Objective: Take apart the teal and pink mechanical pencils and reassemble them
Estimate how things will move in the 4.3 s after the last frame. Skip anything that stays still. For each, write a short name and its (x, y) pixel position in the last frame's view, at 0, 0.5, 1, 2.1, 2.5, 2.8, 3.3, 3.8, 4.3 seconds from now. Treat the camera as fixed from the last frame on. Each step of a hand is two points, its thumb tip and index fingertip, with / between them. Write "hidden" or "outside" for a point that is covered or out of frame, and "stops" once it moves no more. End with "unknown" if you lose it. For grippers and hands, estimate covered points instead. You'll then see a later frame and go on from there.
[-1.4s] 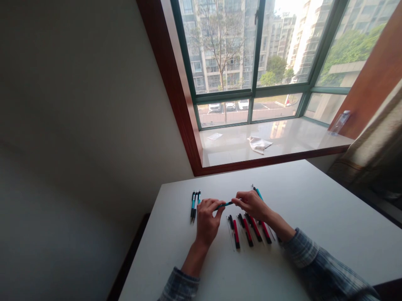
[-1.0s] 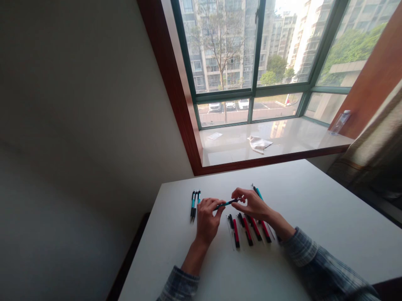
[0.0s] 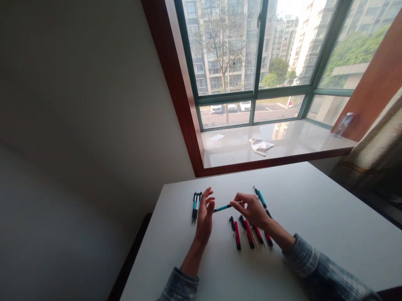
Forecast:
teal mechanical pencil: (222, 208) (217, 200) (215, 208) (203, 201) stops
black pencil grip section: (256, 191) (256, 191) (256, 191) (256, 191) (257, 191) (257, 191) (254, 181) (226, 203) (223, 206)
left hand: (208, 199)/(208, 188) (208, 198)/(206, 194) (206, 198)/(205, 190) (182, 201)/(185, 197) (190, 199)/(192, 195) (196, 197)/(197, 194) (207, 197)/(207, 193) (230, 206)/(228, 204) (228, 205)/(226, 205)
right hand: (232, 200)/(236, 206) (228, 210)/(227, 205) (226, 227)/(222, 218) (203, 225)/(199, 223) (243, 194)/(237, 189) (259, 197)/(252, 184) (252, 190)/(249, 177) (240, 198)/(237, 184) (251, 182)/(251, 184)

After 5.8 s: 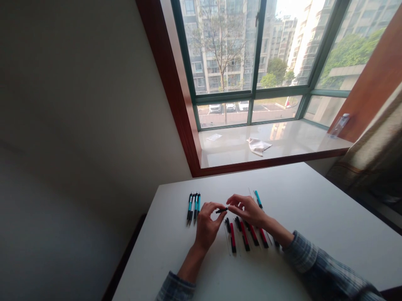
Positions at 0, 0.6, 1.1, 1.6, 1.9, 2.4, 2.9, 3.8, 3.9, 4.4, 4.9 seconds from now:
teal pencil barrel with clip: (259, 200) (259, 200) (259, 200) (259, 200) (259, 200) (259, 200) (259, 200) (264, 188) (257, 187) (220, 207) (216, 208)
black pencil grip section: (222, 210) (222, 211) (221, 207) (211, 198) (211, 198) (211, 198) (212, 198) (213, 200) (214, 200) (214, 202) (208, 199)
left hand: (227, 211)/(227, 210) (227, 212)/(226, 211) (226, 210)/(224, 205) (215, 202)/(214, 198) (215, 202)/(212, 197) (216, 204)/(213, 198) (217, 204)/(213, 198) (219, 206)/(217, 200) (220, 206)/(217, 201) (221, 209)/(221, 204) (215, 204)/(214, 199)
right hand: (228, 208)/(227, 208) (228, 209)/(230, 211) (226, 210)/(229, 216) (256, 203)/(250, 185) (261, 208)/(253, 189) (262, 208)/(252, 190) (260, 196)/(254, 182) (265, 192)/(264, 191) (256, 193)/(256, 191) (223, 217)/(224, 213) (250, 193)/(250, 192)

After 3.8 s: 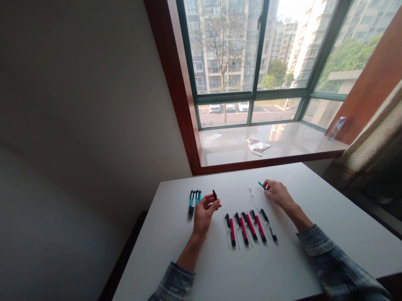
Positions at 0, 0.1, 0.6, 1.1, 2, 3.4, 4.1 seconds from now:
teal pencil barrel with clip: (263, 186) (256, 184) (222, 202) (217, 202) (212, 200) (209, 200) (208, 200)
black pencil grip section: (215, 195) (215, 195) (216, 196) (210, 193) (209, 195) stops
left hand: (221, 200)/(218, 196) (221, 201)/(218, 196) (222, 203)/(222, 199) (216, 199)/(216, 195) (214, 198)/(212, 194) stops
right hand: (264, 190)/(263, 188) (256, 190)/(255, 188) (224, 211)/(225, 207) (249, 190)/(249, 189) (220, 179)/(215, 179) (238, 181)/(237, 183) (244, 194)/(242, 195)

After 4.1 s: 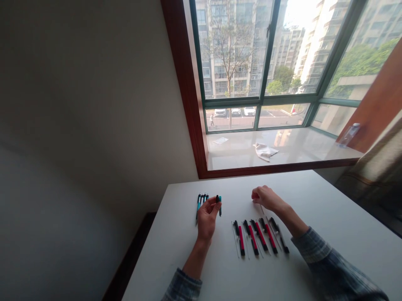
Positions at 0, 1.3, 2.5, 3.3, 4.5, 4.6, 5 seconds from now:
teal pencil barrel with clip: (220, 204) (233, 206) (231, 206) (225, 206) (230, 209) stops
black pencil grip section: (217, 199) (231, 207) (231, 206) (225, 201) (230, 204) (230, 205) (226, 203)
thin pencil refill tube: (262, 210) hidden hidden (251, 203) (238, 193) (235, 195) (230, 195)
left hand: (222, 202)/(220, 198) (235, 208)/(235, 204) (235, 208)/(235, 205) (229, 205)/(227, 201) (234, 208)/(233, 205) (235, 208)/(234, 205) (230, 207)/(228, 203)
right hand: (253, 200)/(252, 201) (238, 201)/(236, 201) (236, 205)/(230, 205) (261, 206)/(260, 208) (235, 202)/(235, 201) (234, 204)/(233, 204) (255, 192)/(257, 193)

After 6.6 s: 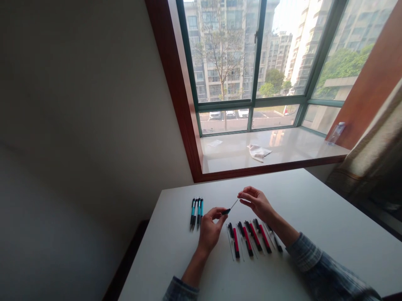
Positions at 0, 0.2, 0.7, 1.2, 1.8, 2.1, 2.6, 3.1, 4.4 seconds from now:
black pencil grip section: (226, 212) (227, 211) (227, 212) (231, 213) (245, 190) (243, 193) (241, 196) (237, 202) (233, 209)
thin pencil refill tube: (234, 205) (234, 205) (233, 205) (230, 203) (226, 200) (226, 201) (229, 202) (230, 207) hidden
left hand: (229, 214)/(229, 209) (229, 214)/(229, 210) (230, 214)/(229, 210) (234, 216)/(235, 211) (220, 209)/(220, 206) (219, 209)/(221, 206) (221, 210)/(223, 208) (224, 212)/(226, 210) (227, 214)/(230, 211)
right hand: (243, 195)/(244, 192) (242, 196)/(241, 191) (238, 203)/(237, 197) (230, 217)/(229, 212) (247, 189)/(241, 186) (242, 195)/(241, 191) (241, 198)/(238, 194) (237, 205)/(234, 202) (236, 208)/(236, 208)

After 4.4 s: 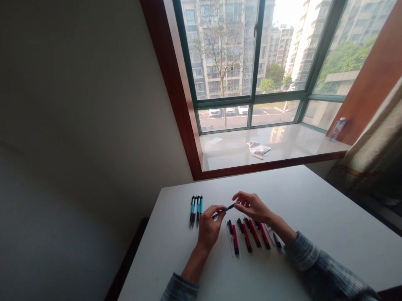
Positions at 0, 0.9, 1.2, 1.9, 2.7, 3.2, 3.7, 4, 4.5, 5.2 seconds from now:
teal pencil barrel with clip: (221, 212) (222, 213) (222, 212) (226, 208) (224, 210) (221, 226) (224, 243) (227, 233) (228, 232) (215, 234)
black pencil grip section: (231, 207) (233, 207) (231, 207) (232, 206) (230, 207) (232, 227) (235, 243) (242, 237) (242, 235) (222, 255)
left hand: (225, 212)/(228, 208) (227, 213)/(230, 209) (226, 211)/(228, 208) (227, 210)/(229, 207) (224, 212)/(228, 210) (212, 212)/(214, 201) (210, 230)/(214, 217) (201, 228)/(203, 217) (203, 232)/(204, 223) (200, 216)/(197, 206)
right hand: (234, 205)/(234, 205) (232, 208)/(234, 209) (233, 208)/(234, 208) (233, 203)/(243, 211) (231, 201)/(237, 210) (236, 218)/(245, 233) (239, 237)/(247, 253) (248, 234)/(254, 251) (246, 234)/(251, 249) (225, 273)/(220, 254)

